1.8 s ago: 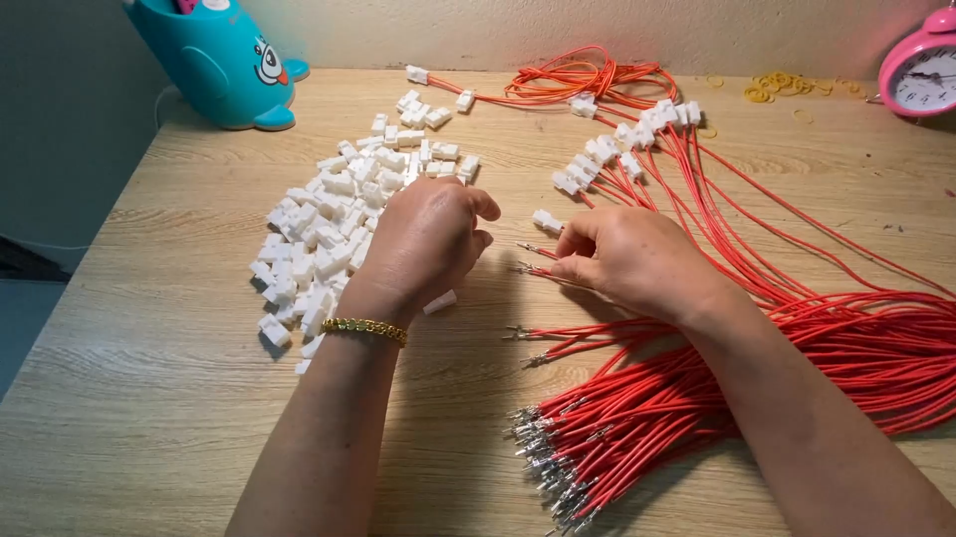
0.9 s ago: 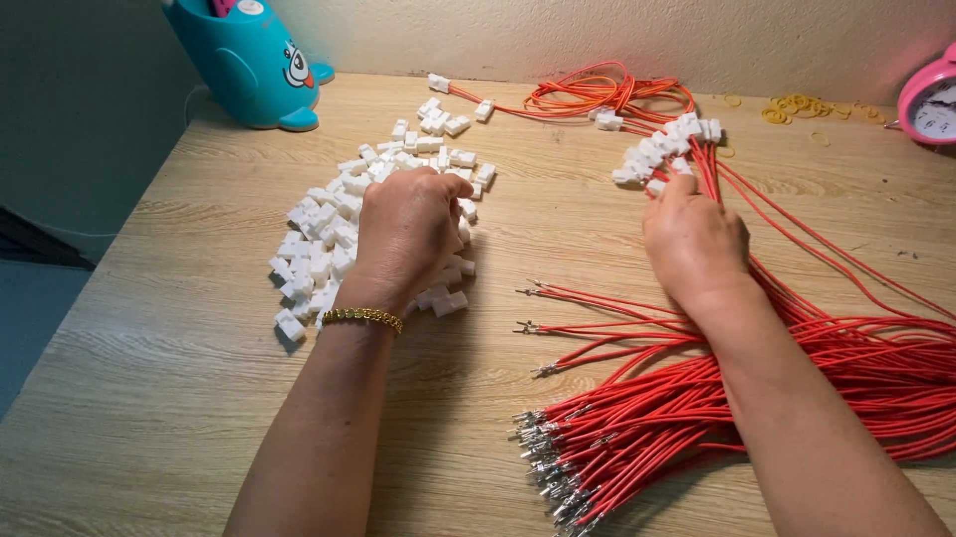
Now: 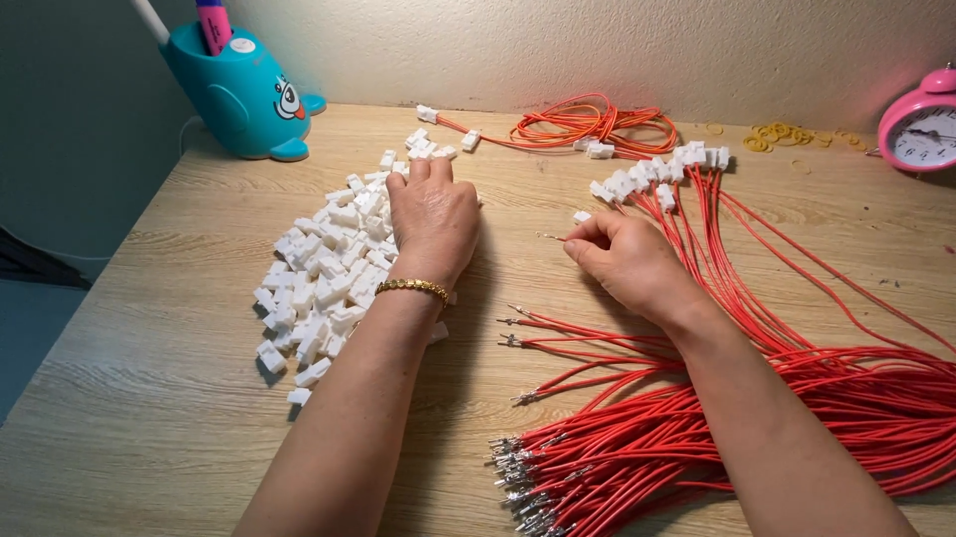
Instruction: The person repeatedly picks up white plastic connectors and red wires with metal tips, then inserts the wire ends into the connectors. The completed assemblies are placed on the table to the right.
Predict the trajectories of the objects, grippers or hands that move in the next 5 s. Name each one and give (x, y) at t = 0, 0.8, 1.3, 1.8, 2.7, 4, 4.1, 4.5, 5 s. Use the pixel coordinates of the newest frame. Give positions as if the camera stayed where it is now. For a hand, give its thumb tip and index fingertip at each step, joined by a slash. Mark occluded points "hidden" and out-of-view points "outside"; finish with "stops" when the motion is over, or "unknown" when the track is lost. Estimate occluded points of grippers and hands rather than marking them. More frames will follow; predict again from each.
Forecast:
red wire with metal tip: (565, 240) (563, 229) (574, 222) (563, 236) (558, 235) (563, 242) (564, 237) (594, 221) (594, 241)
white plastic connector: hidden hidden (525, 175) (541, 228) (528, 222) (547, 236) (547, 233) (582, 205) (566, 215)
left hand: (473, 203)/(460, 203) (473, 136)/(474, 146) (526, 195)/(539, 143) (528, 225)/(538, 208) (518, 214)/(508, 208) (539, 227)/(532, 218) (538, 226)/(532, 214) (463, 205)/(474, 195) (479, 229)/(481, 223)
right hand: (575, 248)/(571, 239) (567, 236)/(561, 233) (571, 226)/(573, 221) (554, 232)/(552, 238) (567, 231)/(564, 241) (557, 238)/(559, 245) (562, 231)/(559, 239) (585, 217)/(586, 204) (545, 342)/(565, 337)

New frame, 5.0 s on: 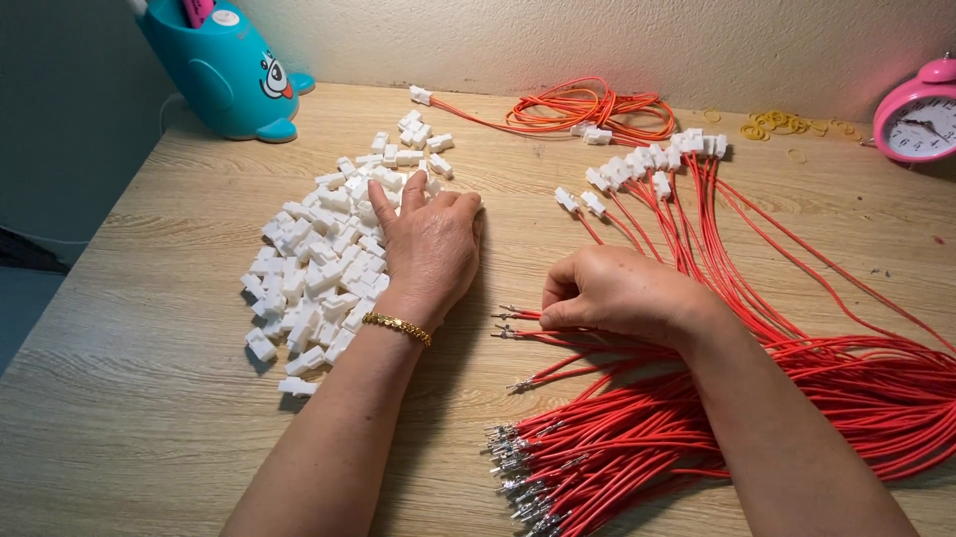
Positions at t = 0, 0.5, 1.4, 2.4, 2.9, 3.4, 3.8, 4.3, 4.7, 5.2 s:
red wire with metal tip: (538, 316) (557, 243) (564, 227) (553, 236) (553, 239) (599, 209) hidden hidden hidden hidden
white plastic connector: hidden (508, 198) (520, 222) (530, 231) (535, 234) (577, 194) (567, 214) stops
red wire with metal tip: hidden hidden hidden hidden hidden hidden (540, 335) (540, 335) (539, 335) (549, 262)
left hand: (472, 216)/(475, 209) (513, 203)/(514, 176) (519, 239)/(523, 204) (533, 248)/(537, 215) (540, 247)/(544, 219) (515, 224)/(523, 180) (455, 203)/(460, 187) (447, 231)/(444, 225) (450, 233)/(447, 224) (442, 236)/(449, 226)
right hand: (540, 331)/(559, 326) (563, 247)/(565, 249) (566, 235)/(567, 224) (562, 242)/(563, 234) (561, 244)/(557, 237) (597, 206)/(597, 197) (557, 266)/(555, 262) (541, 328)/(559, 326) (541, 346)/(554, 330) (556, 277)/(553, 284)

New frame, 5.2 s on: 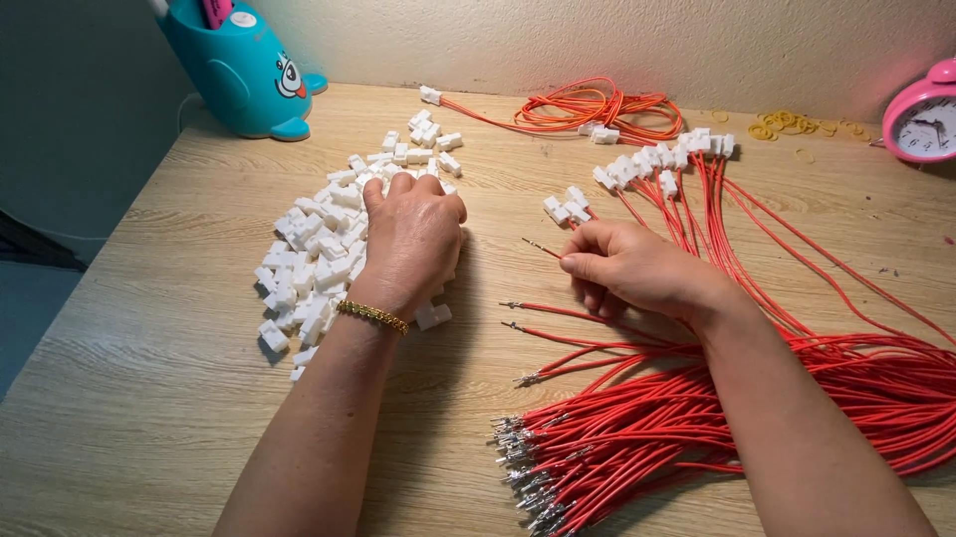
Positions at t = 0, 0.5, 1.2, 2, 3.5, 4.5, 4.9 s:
red wire with metal tip: (557, 257) (638, 193) (600, 205) (593, 203) (569, 234) stops
white plastic connector: hidden hidden (591, 367) (544, 216) (549, 219) stops
left hand: (452, 231)/(459, 222) (489, 209)/(479, 201) (596, 345)/(572, 312) (528, 203)/(521, 195) (535, 213)/(533, 203) stops
right hand: (564, 271)/(561, 279) (646, 199)/(649, 204) (607, 213)/(605, 209) (605, 209)/(597, 208) (582, 235)/(579, 248) (573, 234)/(573, 238) (576, 229)/(577, 237)

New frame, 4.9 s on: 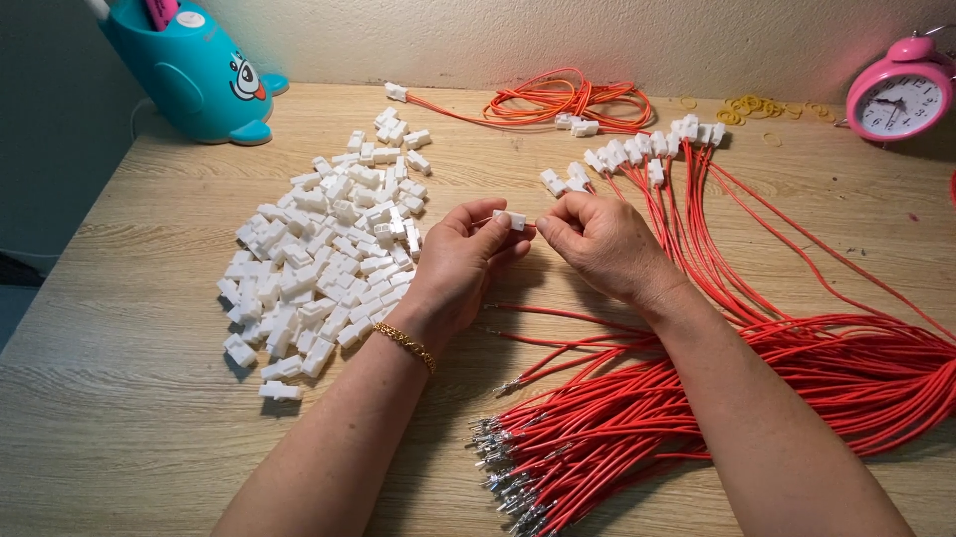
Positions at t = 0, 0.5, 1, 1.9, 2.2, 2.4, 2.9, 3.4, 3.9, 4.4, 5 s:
red wire with metal tip: (535, 225) (541, 221) (554, 223) (554, 223) hidden hidden hidden hidden hidden hidden hidden
white plastic connector: (512, 219) (516, 216) (549, 195) stops
red wire with metal tip: (535, 310) (535, 310) (535, 310) (523, 271) (572, 224) (624, 188) (539, 240) (543, 227) (535, 233) stops
white plastic connector: hidden hidden hidden hidden hidden hidden hidden (498, 211) (497, 218) (503, 220) (512, 226)
left hand: (506, 215)/(504, 205) (513, 214)/(502, 198) (417, 219)/(421, 211) (426, 246)/(407, 224) (423, 244)/(408, 221) (410, 234)/(402, 224) (428, 236)/(419, 238) (505, 209)/(503, 200) (488, 208)/(486, 207) (495, 208)/(488, 206) (507, 213)/(503, 211)
right hand: (543, 226)/(545, 233) (544, 219)/(543, 221) (544, 306)/(543, 305) (532, 282)/(547, 290) (567, 237)/(576, 245) (619, 204)/(626, 210) (545, 254)/(542, 256) (551, 236)/(555, 247) (545, 239)/(553, 247) (546, 239)/(557, 250) (542, 247)/(551, 249)

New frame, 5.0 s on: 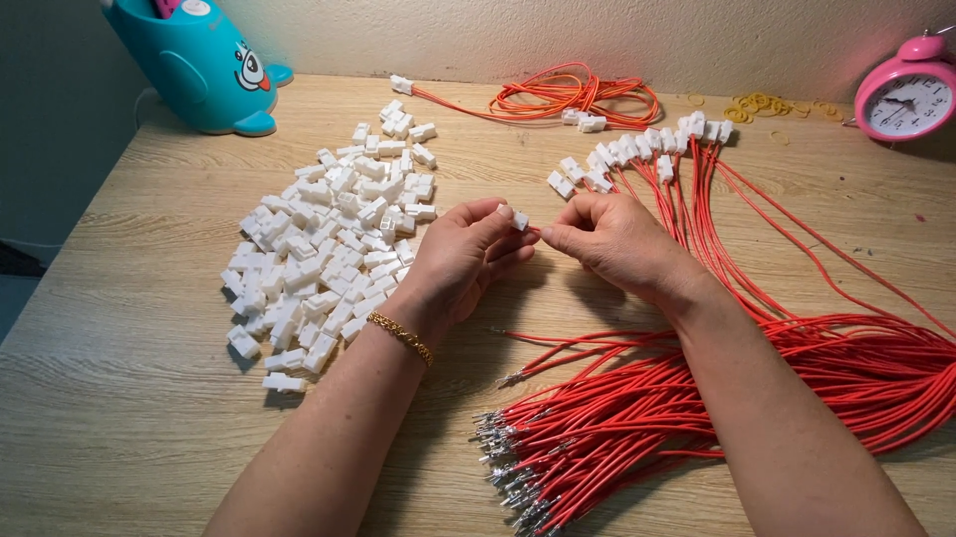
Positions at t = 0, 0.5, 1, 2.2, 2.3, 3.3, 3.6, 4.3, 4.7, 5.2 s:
red wire with metal tip: (538, 230) (539, 230) (554, 218) (535, 243) (535, 243) hidden hidden hidden hidden hidden
white plastic connector: (517, 219) (523, 221) (528, 206) (553, 207) stops
red wire with metal tip: (535, 340) (535, 340) (535, 340) hidden hidden (550, 216) (548, 217) (540, 228) stops
white plastic connector: hidden hidden hidden hidden hidden (505, 216) (508, 215) (518, 222) (524, 224) (526, 224)
left hand: (513, 206)/(508, 205) (519, 205)/(513, 203) (514, 204)/(501, 189) (431, 201)/(433, 208) (446, 201)/(447, 207) (502, 219)/(500, 205) (499, 219)/(506, 202) (510, 222)/(521, 205) (516, 224)/(527, 206) (520, 222)/(529, 202)
right hand: (547, 240)/(556, 242) (545, 241)/(552, 241) (558, 227)/(558, 226) (543, 259)/(552, 262) (541, 247)/(550, 247) (564, 215)/(559, 212) (563, 215)/(562, 211) (549, 226)/(551, 225) stops

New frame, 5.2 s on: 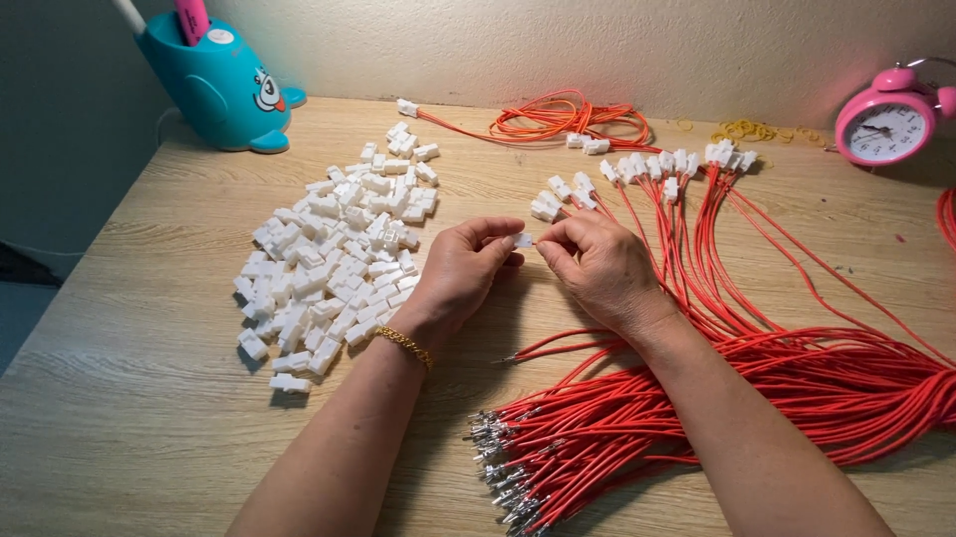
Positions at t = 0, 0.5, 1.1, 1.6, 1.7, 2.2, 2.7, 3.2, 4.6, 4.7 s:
pile of white plastic connectors: (336, 261) (336, 261) (336, 261) (342, 232) (344, 214) (355, 202) (341, 203) (364, 187) stops
white plastic connector: (521, 239) (542, 211) stops
red wire with metal tip: (535, 352) (535, 352) (525, 352) (526, 347) (527, 347) (527, 317) (526, 288) (546, 260) (535, 271) (536, 270)
left hand: (516, 236)/(525, 218) (430, 201)/(440, 182) (450, 352)/(418, 248) (434, 302)/(379, 221) (438, 275)/(383, 205) (344, 299)/(284, 206) (359, 280)/(283, 221) (439, 227)/(420, 195) (485, 239)/(501, 258) (485, 236)/(502, 259)
right hand: (539, 242)/(540, 242) (550, 281)/(551, 273) (534, 356)/(551, 353) (552, 346)/(557, 360) (552, 344)/(557, 359) (544, 321)/(546, 326) (539, 306)/(537, 310) (553, 273)/(554, 272) (544, 275)/(540, 283) (544, 275)/(542, 283)

